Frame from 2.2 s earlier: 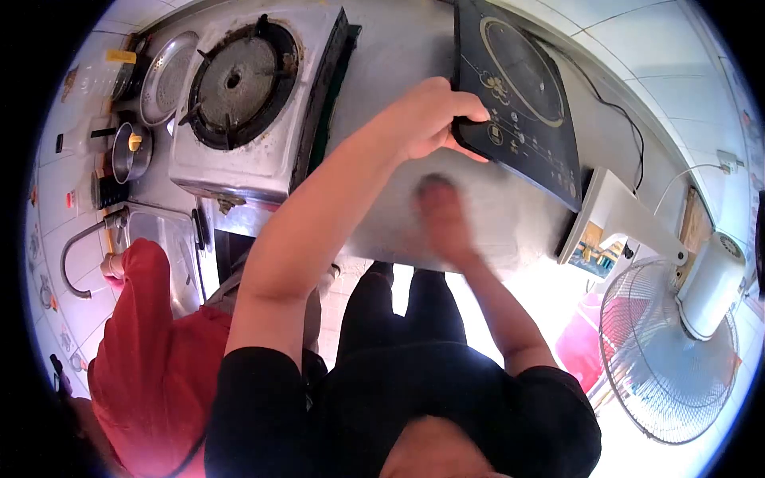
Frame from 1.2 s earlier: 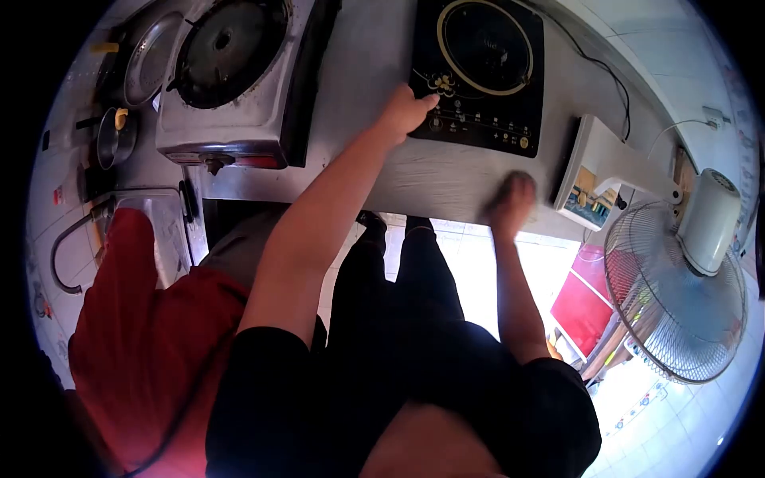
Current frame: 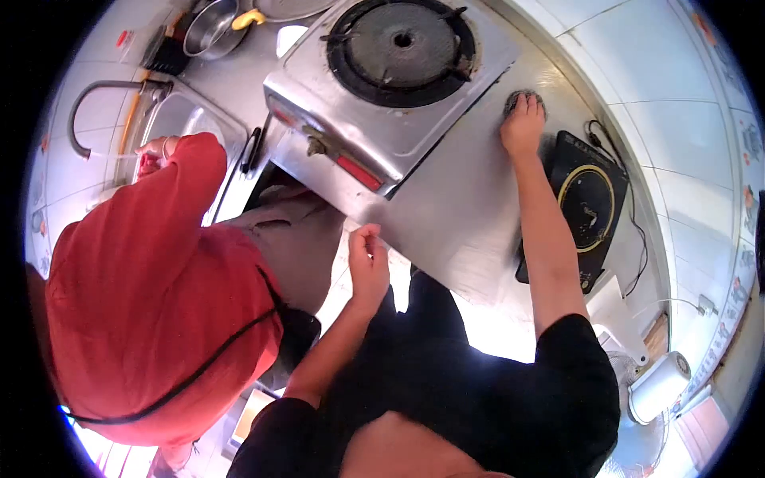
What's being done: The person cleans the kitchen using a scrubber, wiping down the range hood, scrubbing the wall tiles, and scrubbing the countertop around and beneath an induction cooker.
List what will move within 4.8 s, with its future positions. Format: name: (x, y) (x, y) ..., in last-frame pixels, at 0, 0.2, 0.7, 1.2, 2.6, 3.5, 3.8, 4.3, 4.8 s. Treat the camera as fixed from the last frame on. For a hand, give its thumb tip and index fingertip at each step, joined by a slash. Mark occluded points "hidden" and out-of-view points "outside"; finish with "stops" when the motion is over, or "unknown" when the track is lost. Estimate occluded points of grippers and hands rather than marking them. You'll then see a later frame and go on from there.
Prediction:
dark gray scrubber: (524, 105) (397, 230) (369, 218) (349, 205) (508, 112) (499, 24) (523, 93) (473, 163) (383, 276)
left hand: (379, 243)/(377, 229) (366, 268)/(367, 255) (333, 282)/(328, 272) (333, 294)/(329, 285) (388, 230)/(343, 193) (389, 232)/(342, 182) (387, 231)/(342, 183) (340, 268)/(343, 255) (341, 339)/(346, 332)
right hand: (494, 127)/(497, 113) (410, 231)/(405, 214) (372, 240)/(357, 220) (346, 218)/(333, 200) (500, 122)/(505, 103) (507, 45)/(495, 28) (515, 81)/(511, 69) (452, 184)/(456, 167) (394, 272)/(395, 256)

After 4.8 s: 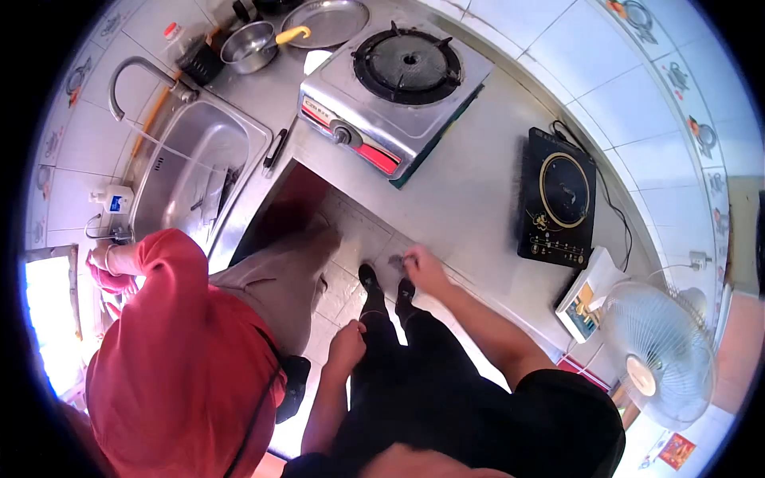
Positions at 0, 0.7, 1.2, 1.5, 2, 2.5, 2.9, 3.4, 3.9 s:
black induction cooker: (558, 200) (558, 200) (558, 200) (558, 200) (558, 200) (558, 200) (547, 187) (535, 172) (535, 172)
dark gray scrubber: (398, 264) (406, 243) (449, 345) (468, 392) (494, 442) (501, 417) (505, 393) (548, 396) (584, 391)
left hand: (357, 336)/(361, 330) (346, 385)/(351, 371) (383, 398)/(385, 375) (428, 425)/(435, 409) (487, 429)/(494, 422) (537, 265)/(536, 266) (507, 205)/(511, 208) (553, 324)/(553, 325) (568, 315)/(569, 316)
right hand: (408, 258)/(408, 243) (416, 251)/(412, 234) (453, 347)/(456, 342) (473, 386)/(472, 387) (503, 437)/(498, 438) (509, 413)/(503, 410) (513, 391)/(507, 388) (555, 395)/(552, 392) (593, 384)/(586, 383)

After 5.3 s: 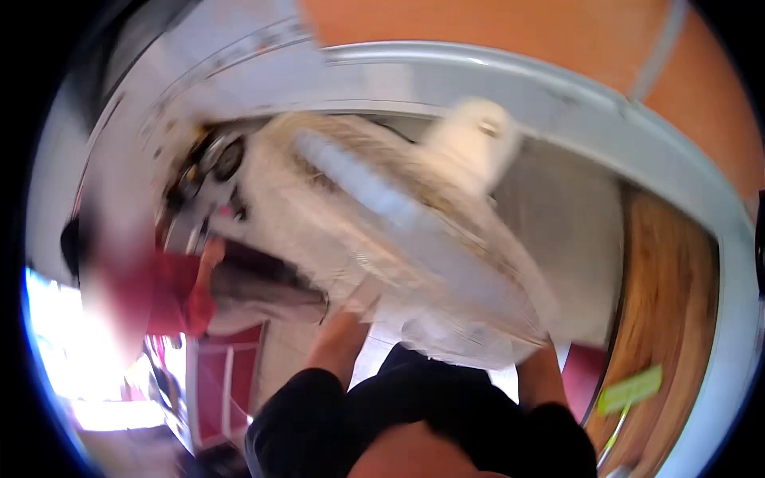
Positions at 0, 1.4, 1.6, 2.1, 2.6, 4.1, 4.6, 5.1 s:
dark gray scrubber: hidden (585, 342) (498, 353) (418, 269) (380, 236) (388, 137) (402, 170) (354, 255)
white electric table fan: (412, 227) (622, 263) (622, 263) (622, 263) (622, 263) hidden hidden hidden
left hand: (397, 263)/(399, 267) (494, 292)/(495, 288) (434, 309)/(437, 302) (346, 317)/(347, 309) (324, 281)/(322, 272) (327, 248)/(323, 235) (315, 308)/(314, 294) (307, 405)/(306, 403)
right hand: (479, 279)/(482, 280) (583, 329)/(581, 328) (495, 341)/(497, 339) (416, 276)/(416, 261) (387, 239)/(384, 228) (384, 140)/(386, 131) (393, 177)/(395, 167) (356, 260)/(350, 248)

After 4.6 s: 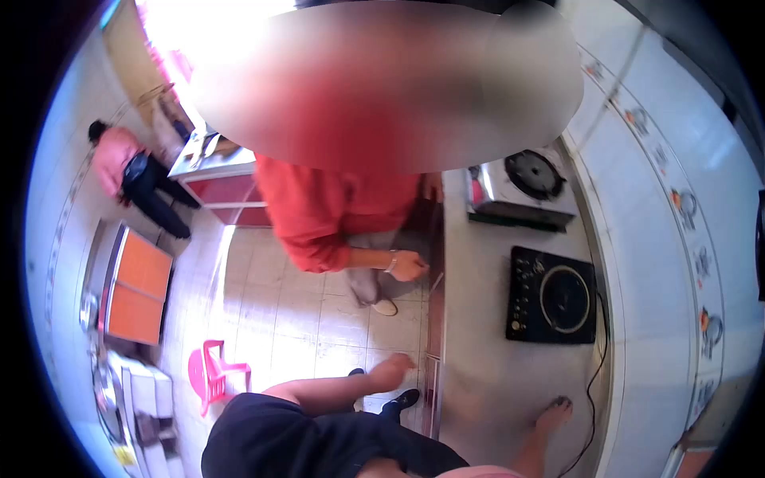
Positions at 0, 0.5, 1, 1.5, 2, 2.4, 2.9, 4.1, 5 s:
dark gray scrubber: (559, 405) (469, 401) (480, 388) (484, 389) (479, 391) (491, 383) hidden hidden hidden
left hand: (396, 373)/(411, 366) (274, 348)/(276, 343) (285, 351)/(287, 345) (414, 317)/(464, 288) (481, 230)/(474, 105) (201, 231)/(159, 198) (170, 220)/(143, 192) (265, 345)/(253, 321) (259, 357)/(251, 340)
right hand: (552, 400)/(562, 395) (464, 404)/(475, 396) (478, 390)/(485, 382) (481, 387)/(490, 382) (478, 390)/(496, 382) (484, 382)/(496, 376) (478, 368)/(487, 361) (483, 376)/(491, 373) (477, 381)/(485, 377)

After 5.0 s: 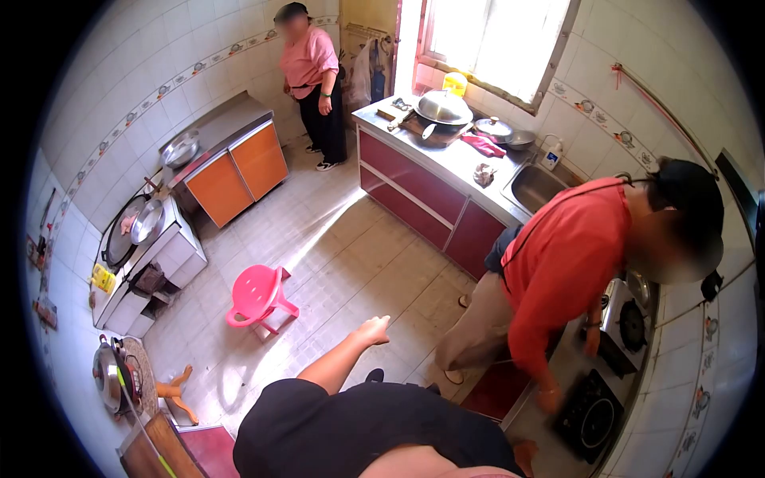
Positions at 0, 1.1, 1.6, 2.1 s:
left hand: (386, 339)/(384, 321) (383, 338)/(384, 321) (392, 346)/(394, 323) (417, 354)/(426, 331)

